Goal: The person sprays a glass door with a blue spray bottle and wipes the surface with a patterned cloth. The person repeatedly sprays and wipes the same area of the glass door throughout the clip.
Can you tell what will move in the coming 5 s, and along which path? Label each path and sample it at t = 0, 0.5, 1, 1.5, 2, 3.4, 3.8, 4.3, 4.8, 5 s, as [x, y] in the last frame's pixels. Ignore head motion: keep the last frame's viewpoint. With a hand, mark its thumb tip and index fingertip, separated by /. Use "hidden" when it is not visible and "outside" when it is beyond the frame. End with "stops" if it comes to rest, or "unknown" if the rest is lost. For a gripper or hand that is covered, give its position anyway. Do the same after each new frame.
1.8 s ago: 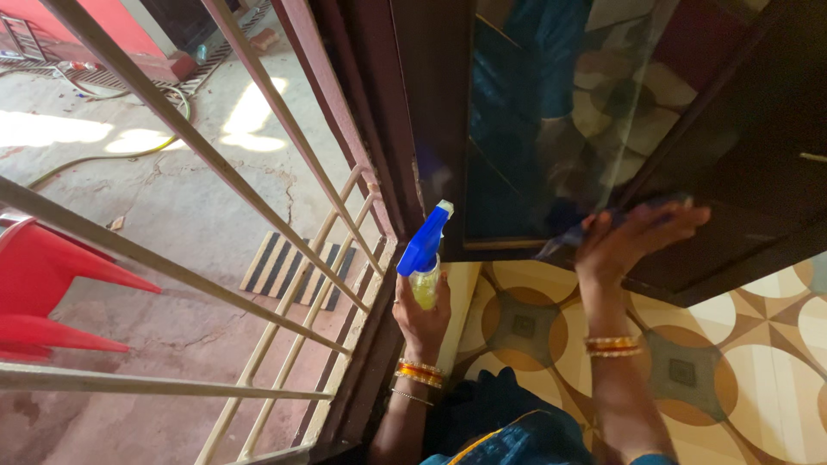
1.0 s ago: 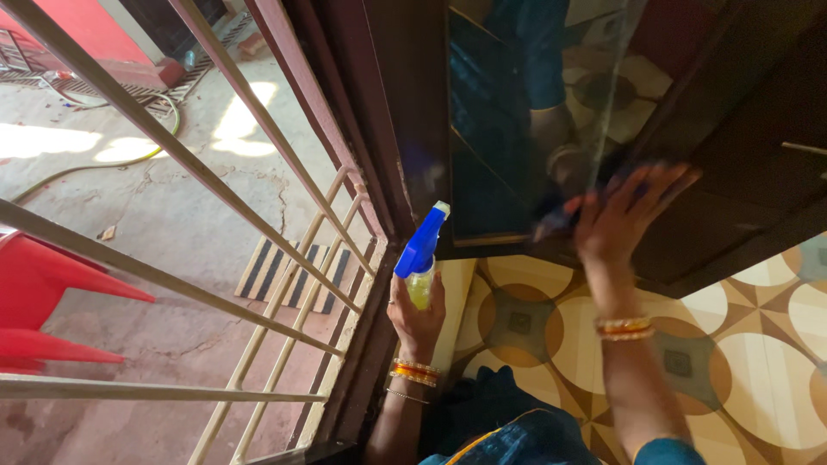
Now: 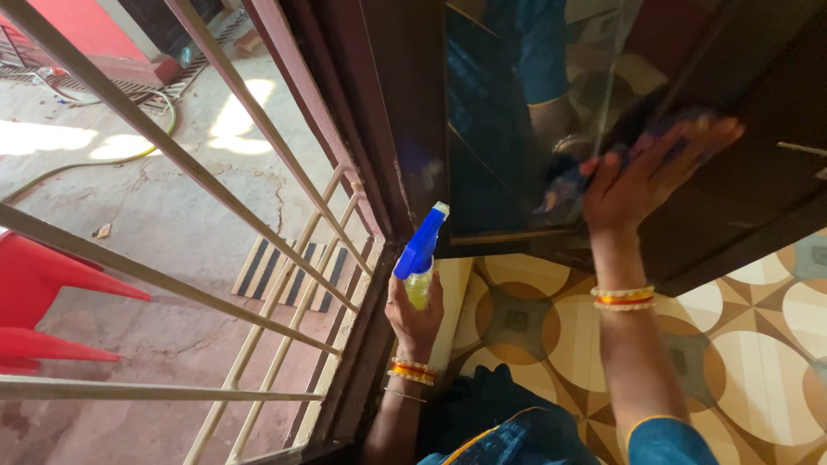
blue patterned cloth: [640, 155] [601, 169] [524, 228] [484, 207] [530, 231] [552, 248] [521, 259] [482, 256] [564, 249] [480, 251]
right hand: [621, 163]/[683, 135] [573, 168]/[643, 135] [489, 237]/[530, 192] [451, 210]/[479, 168] [508, 224]/[564, 201] [535, 259]/[534, 238] [511, 259]/[513, 244] [465, 270]/[458, 254] [525, 256]/[522, 246] [460, 270]/[452, 265]

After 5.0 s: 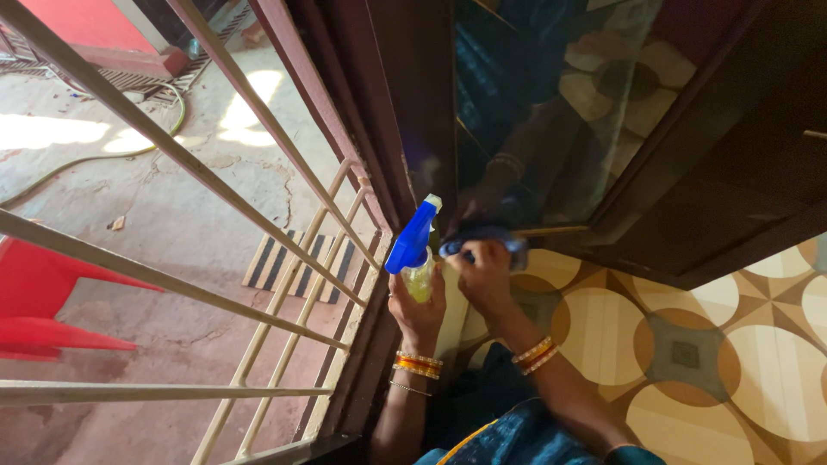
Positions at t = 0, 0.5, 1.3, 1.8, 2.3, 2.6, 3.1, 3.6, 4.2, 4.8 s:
spray bottle with blue head and yellow liquid: [413, 261] [411, 260] [402, 257] stops
blue patterned cloth: [486, 245] [526, 250] [466, 246] [464, 245] [474, 183] [473, 225] [468, 206] [467, 108] [476, 120] [477, 154]
left hand: [437, 268]/[398, 259] [436, 268]/[395, 257] [428, 268]/[383, 256] stops
right hand: [466, 264]/[457, 259] [497, 256]/[487, 250] [441, 261]/[427, 252] [439, 264]/[426, 255] [449, 210]/[429, 198] [450, 246]/[443, 233] [442, 227]/[424, 218] [443, 149]/[417, 131] [447, 160]/[422, 137] [439, 186]/[416, 159]

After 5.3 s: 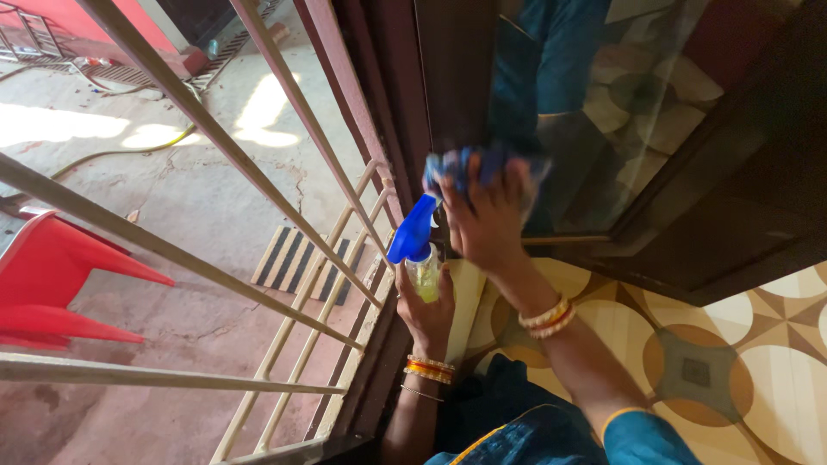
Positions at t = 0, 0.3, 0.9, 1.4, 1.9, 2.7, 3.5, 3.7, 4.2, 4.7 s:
spray bottle with blue head and yellow liquid: [419, 257] [423, 256] [422, 259] [423, 263] [424, 270] [437, 291] [507, 248] [515, 242] [516, 246] [496, 252]
blue patterned cloth: [486, 174] [549, 83] [529, 205] [538, 147] [662, 81] [609, 113] [609, 201] [607, 204] [608, 204] [614, 198]
left hand: [444, 268]/[401, 256] [448, 269]/[406, 255] [446, 270]/[402, 259] [447, 276]/[406, 262] [451, 275]/[413, 266] [459, 293]/[427, 250] [536, 267]/[530, 213] [545, 236]/[538, 207] [552, 244]/[537, 214] [521, 247]/[518, 221]
right hand: [443, 204]/[440, 174] [475, 123]/[502, 71] [474, 225]/[484, 197] [469, 180]/[487, 137] [562, 116]/[627, 39] [536, 154]/[581, 100] [571, 223]/[610, 183] [568, 226]/[607, 186] [574, 224]/[615, 186] [570, 207]/[617, 167]

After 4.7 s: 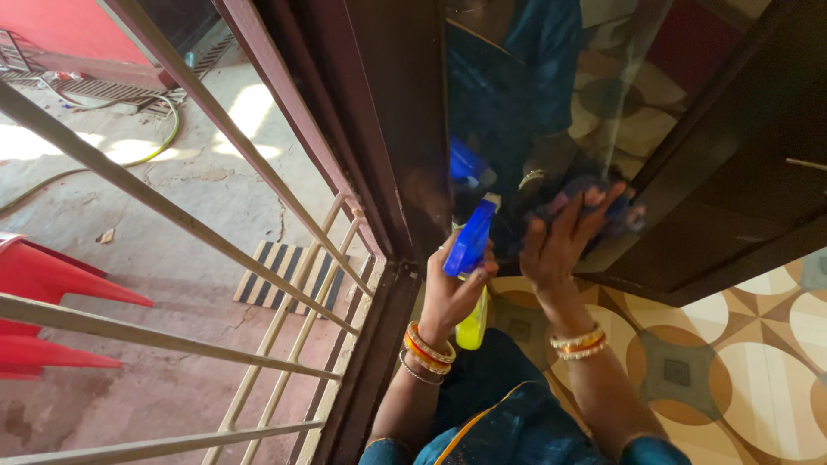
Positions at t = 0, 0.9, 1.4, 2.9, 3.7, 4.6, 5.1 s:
spray bottle with blue head and yellow liquid: [470, 269] [450, 280] [416, 285] [410, 283] [414, 284] [421, 288] [419, 290]
blue patterned cloth: [583, 211] [519, 217] [501, 204] [507, 244] [537, 240] [579, 204] [530, 247]
left hand: [494, 263]/[491, 236] [467, 271]/[466, 253] [444, 281]/[430, 252] [441, 278]/[423, 255] [444, 280]/[429, 259] stops
right hand: [541, 221]/[585, 180] [466, 257]/[477, 212] [451, 229]/[454, 202] [466, 268]/[472, 246] [500, 250]/[501, 229] [529, 216]/[551, 185] [492, 256]/[490, 235]

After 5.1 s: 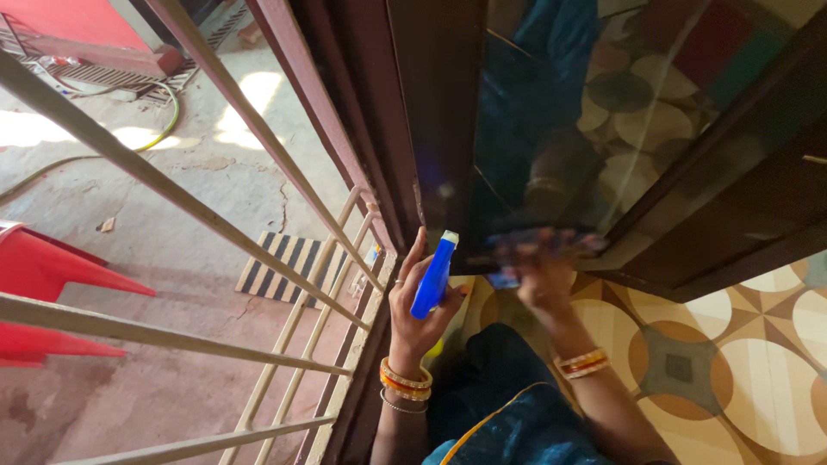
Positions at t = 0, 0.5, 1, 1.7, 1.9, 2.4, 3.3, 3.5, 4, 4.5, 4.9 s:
blue patterned cloth: [543, 248] [510, 225] [573, 196] [582, 191] [529, 215] [595, 170] [523, 220] [543, 244] [518, 223] [565, 194] [550, 241]
right hand: [503, 256]/[502, 234] [464, 241]/[475, 214] [527, 204]/[541, 179] [530, 220]/[571, 170] [473, 230]/[479, 202] [526, 197]/[555, 165] [475, 230]/[481, 208] [496, 251]/[494, 237] [471, 235]/[469, 215] [509, 206]/[534, 188] [501, 253]/[512, 229]

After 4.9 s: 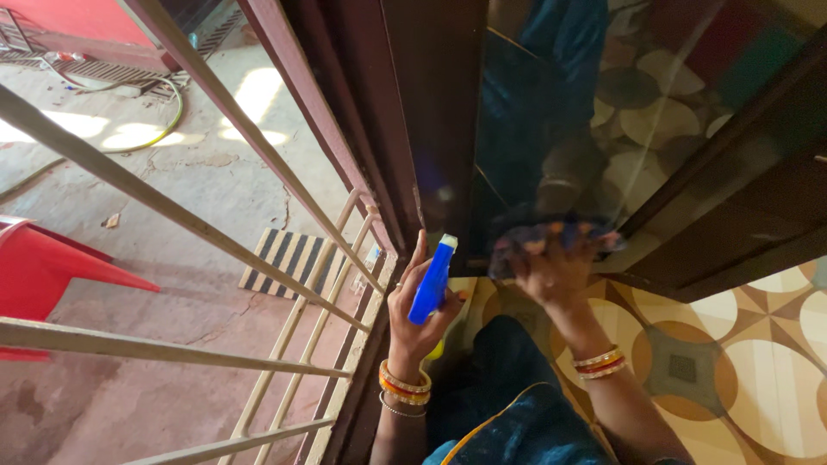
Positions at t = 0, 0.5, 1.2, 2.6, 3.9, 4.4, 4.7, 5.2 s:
blue patterned cloth: [553, 242] [527, 215] [525, 220] [516, 222] [481, 207] [540, 200] [497, 225] [583, 210]
right hand: [503, 254]/[515, 229] [477, 225]/[495, 198] [468, 228]/[483, 208] [470, 234]/[468, 212] [427, 231]/[442, 201] [467, 228]/[496, 181] [440, 255]/[455, 223] [522, 226]/[575, 198]

